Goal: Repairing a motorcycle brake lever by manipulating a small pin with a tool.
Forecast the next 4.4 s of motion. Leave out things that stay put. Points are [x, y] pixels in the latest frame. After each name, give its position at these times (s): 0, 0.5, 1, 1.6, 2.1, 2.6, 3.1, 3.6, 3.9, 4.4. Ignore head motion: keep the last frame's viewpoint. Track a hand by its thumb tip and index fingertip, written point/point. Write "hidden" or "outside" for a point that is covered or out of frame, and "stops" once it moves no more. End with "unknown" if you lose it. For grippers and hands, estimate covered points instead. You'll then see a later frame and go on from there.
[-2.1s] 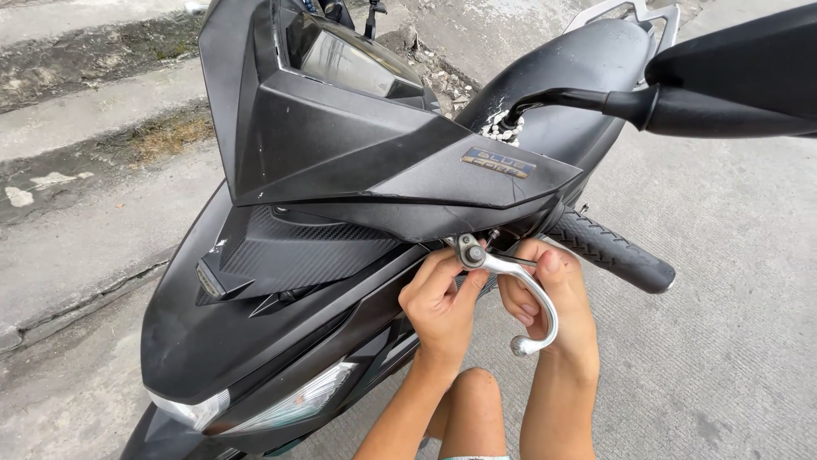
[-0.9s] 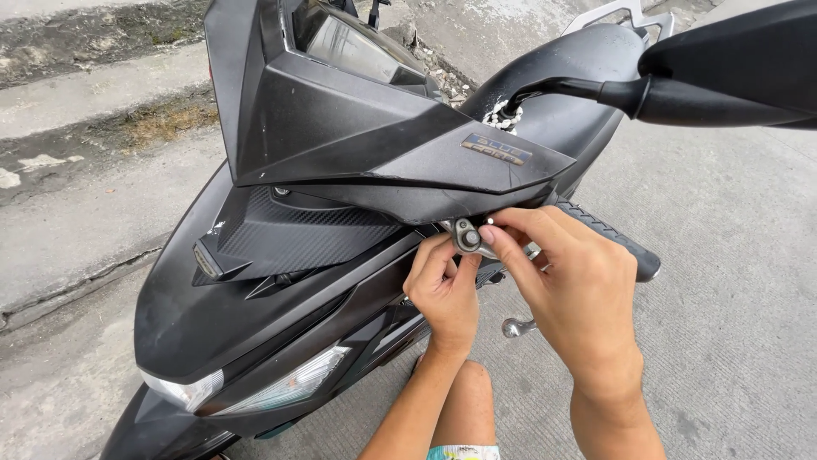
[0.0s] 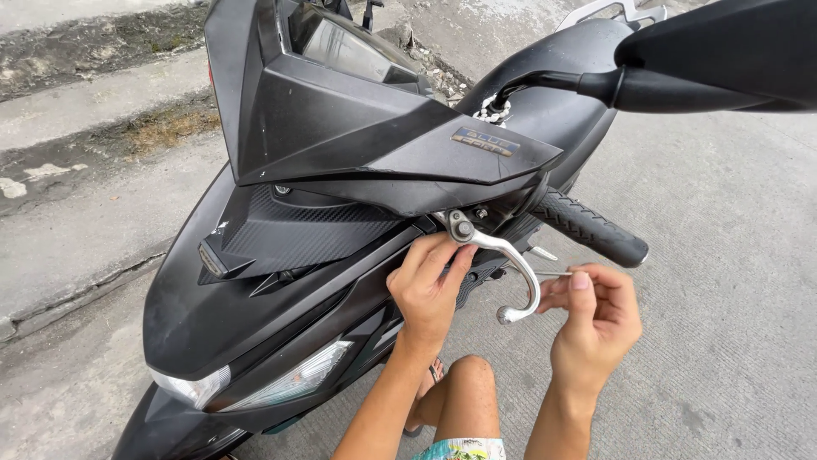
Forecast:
small silver hex key: [551, 273] hidden hidden hidden [444, 404] [435, 399] [425, 405] [451, 379] [469, 360] [503, 325]
small metal pin bolt: [481, 212] [476, 218] [471, 223] [484, 215] [474, 212] [480, 219] [480, 219] [483, 222] [468, 221] [466, 221]
left hand: [468, 241]/[461, 242] [448, 221]/[440, 233] [456, 227]/[453, 227] [482, 222]/[469, 214] [473, 232]/[467, 236] [478, 225]/[470, 228] [475, 230]/[473, 225] [481, 227]/[477, 229] [457, 229]/[453, 234] [448, 247]/[448, 235]
right hand: [574, 273]/[567, 271] [448, 377]/[448, 381] [445, 397]/[444, 405] [444, 403]/[438, 404] [451, 398]/[445, 405] [442, 394]/[437, 398] [438, 393]/[433, 400] [418, 407]/[417, 409] [419, 402]/[415, 403] [519, 319]/[508, 321]

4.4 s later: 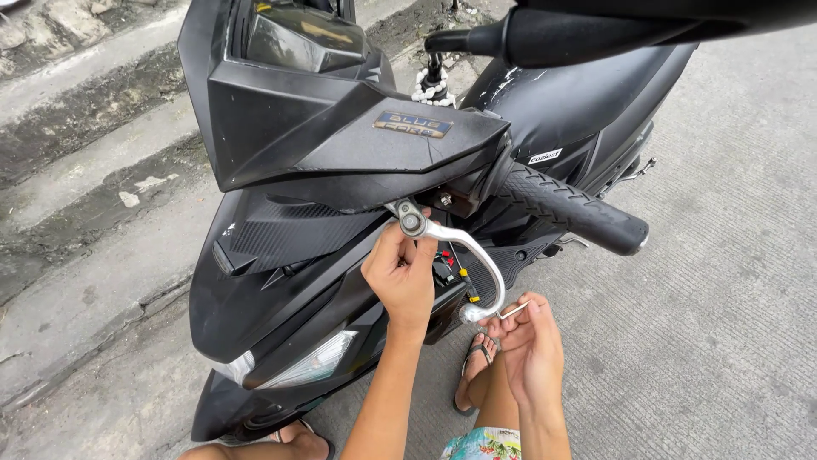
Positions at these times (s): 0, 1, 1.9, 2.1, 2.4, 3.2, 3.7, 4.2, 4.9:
small metal pin bolt: [446, 201] hidden [417, 205] [431, 204] [434, 205] [430, 203] [428, 202] [432, 199] [411, 196]
left hand: [429, 230]/[425, 218] [436, 208]/[430, 213] [428, 231]/[420, 225] [447, 221]/[441, 219] [445, 227]/[442, 233] [442, 206]/[435, 212] [434, 219]/[426, 207] [448, 216]/[435, 210] [436, 212]/[428, 210]
right hand: [532, 305]/[519, 307] [458, 246]/[457, 226] [433, 367]/[426, 368] [427, 367]/[417, 368] [427, 370]/[417, 371] [425, 372]/[411, 377] [424, 372]/[410, 375] [427, 376]/[415, 385] [439, 380]/[428, 381]

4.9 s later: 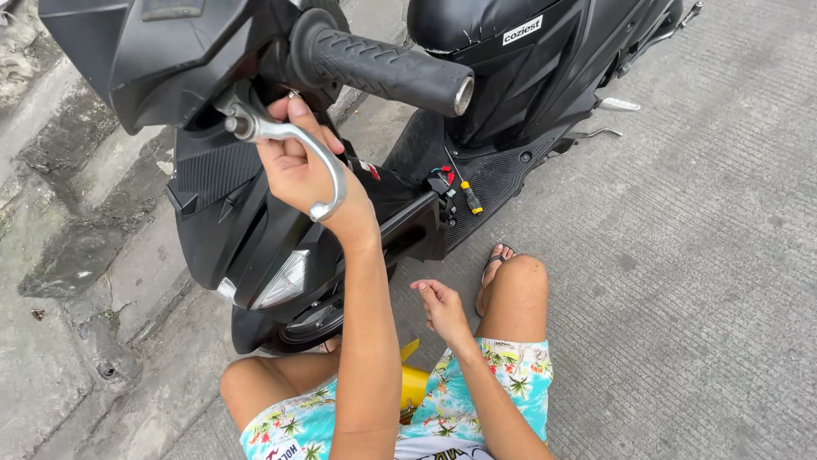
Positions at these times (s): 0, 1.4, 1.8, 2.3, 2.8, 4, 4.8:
small metal pin bolt: [292, 95] [319, 91] [326, 87] [341, 79] [347, 85] [407, 64] hidden
left hand: [298, 103]/[292, 103] [302, 100]/[294, 99] [295, 106]/[297, 104] [300, 100]/[298, 98] [310, 119]/[297, 109] [378, 286]/[383, 271] [304, 249]/[291, 231]
right hand: [423, 285]/[413, 287] [418, 289]/[407, 292] [422, 288]/[412, 291] [421, 292]/[410, 293] [416, 292]/[407, 296] [393, 294]/[395, 275] [348, 260]/[350, 262]

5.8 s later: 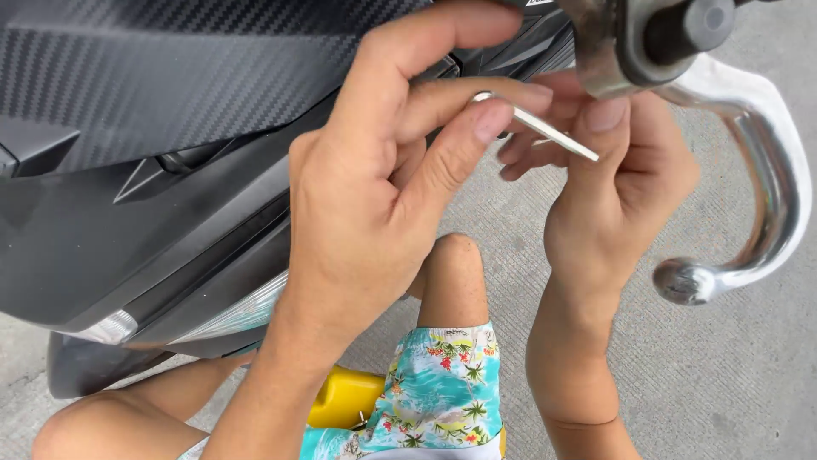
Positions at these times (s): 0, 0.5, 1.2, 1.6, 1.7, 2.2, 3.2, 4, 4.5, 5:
small silver hex key: [536, 125] [575, 101] [589, 116] [592, 115] [593, 113] hidden hidden hidden hidden hidden
left hand: [500, 118]/[514, 58] [549, 100]/[544, 50] [565, 71]/[569, 32] [572, 76]/[583, 43] [572, 77]/[584, 45] [574, 74]/[579, 37] [591, 76]/[578, 65] unknown
right hand: [629, 112]/[550, 105] [599, 151]/[554, 167] [596, 128]/[548, 144] [600, 132]/[552, 146] [601, 131]/[557, 147] [607, 127]/[562, 145] [565, 115]/[536, 133] [336, 98]/[329, 104] unknown

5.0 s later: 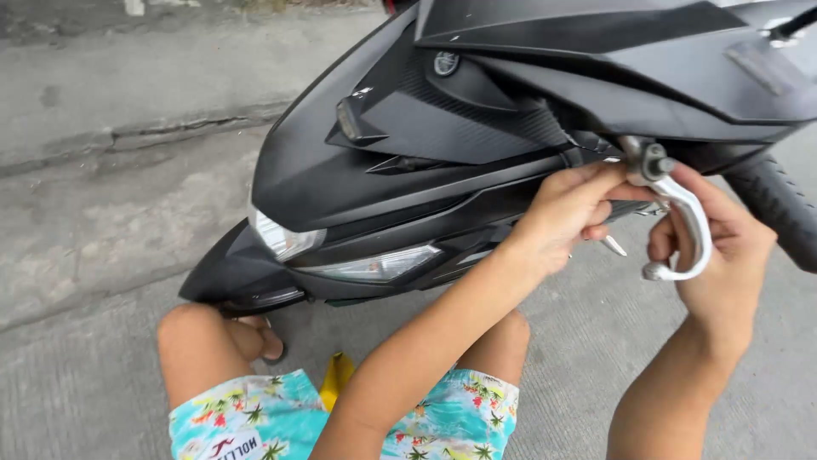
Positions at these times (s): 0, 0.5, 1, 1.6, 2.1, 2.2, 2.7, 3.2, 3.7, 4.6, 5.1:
small silver hex key: hidden hidden hidden hidden hidden hidden [686, 156] [661, 152] [710, 154] [711, 160] [703, 157]
left hand: [629, 172]/[643, 185] [673, 160]/[658, 190] [668, 166]/[653, 193] [677, 161]/[669, 191] [677, 159]/[665, 188] [683, 158]/[667, 191] [670, 150]/[664, 186] [644, 153]/[650, 179] [662, 157]/[654, 187] [666, 179]/[669, 192] [670, 173]/[668, 184]
right hand: [639, 202]/[640, 205] [686, 201]/[693, 179] [690, 191]/[689, 185] [702, 196]/[705, 188] [750, 214]/[723, 200] [746, 215]/[708, 201] [761, 188]/[729, 157] outside/[739, 160] [741, 153]/[753, 147] [764, 153]/[757, 153] [746, 149]/[731, 187]

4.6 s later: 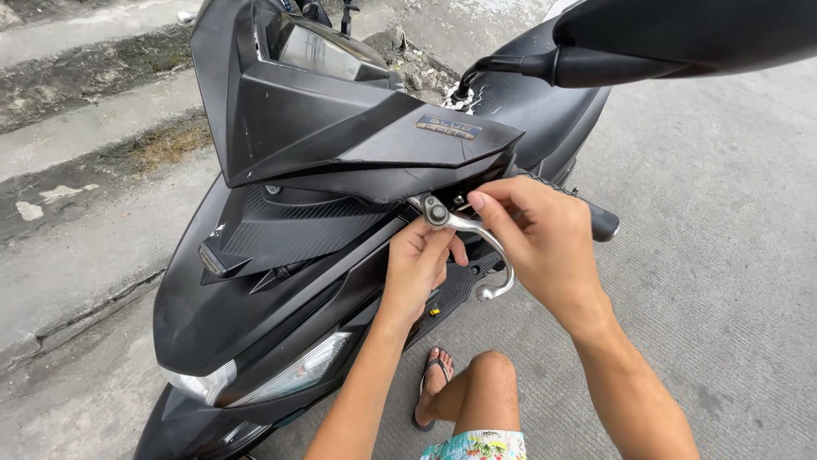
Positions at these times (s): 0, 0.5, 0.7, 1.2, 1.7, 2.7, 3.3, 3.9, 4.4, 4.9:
small silver hex key: [463, 206] [461, 204] [461, 204] [459, 202] [473, 222] hidden hidden hidden hidden hidden
small metal pin bolt: [458, 199] [458, 199] [458, 199] [458, 199] [458, 199] [458, 199] [455, 210] [441, 216] stops
left hand: [455, 224]/[462, 233] [459, 217]/[460, 227] [459, 220]/[461, 228] [447, 224]/[447, 211] [451, 222]/[444, 205] [420, 242]/[432, 225] [457, 222]/[449, 219] [446, 232]/[426, 222] [450, 219]/[444, 216] [447, 227]/[438, 222]
right hand: [476, 198]/[473, 199] [459, 202]/[471, 228] [456, 206]/[474, 232] [468, 248]/[480, 204] [485, 214]/[492, 224] [463, 233]/[468, 207] [455, 308]/[448, 296] [439, 363]/[433, 353] [436, 377]/[426, 367] [428, 385]/[419, 379]

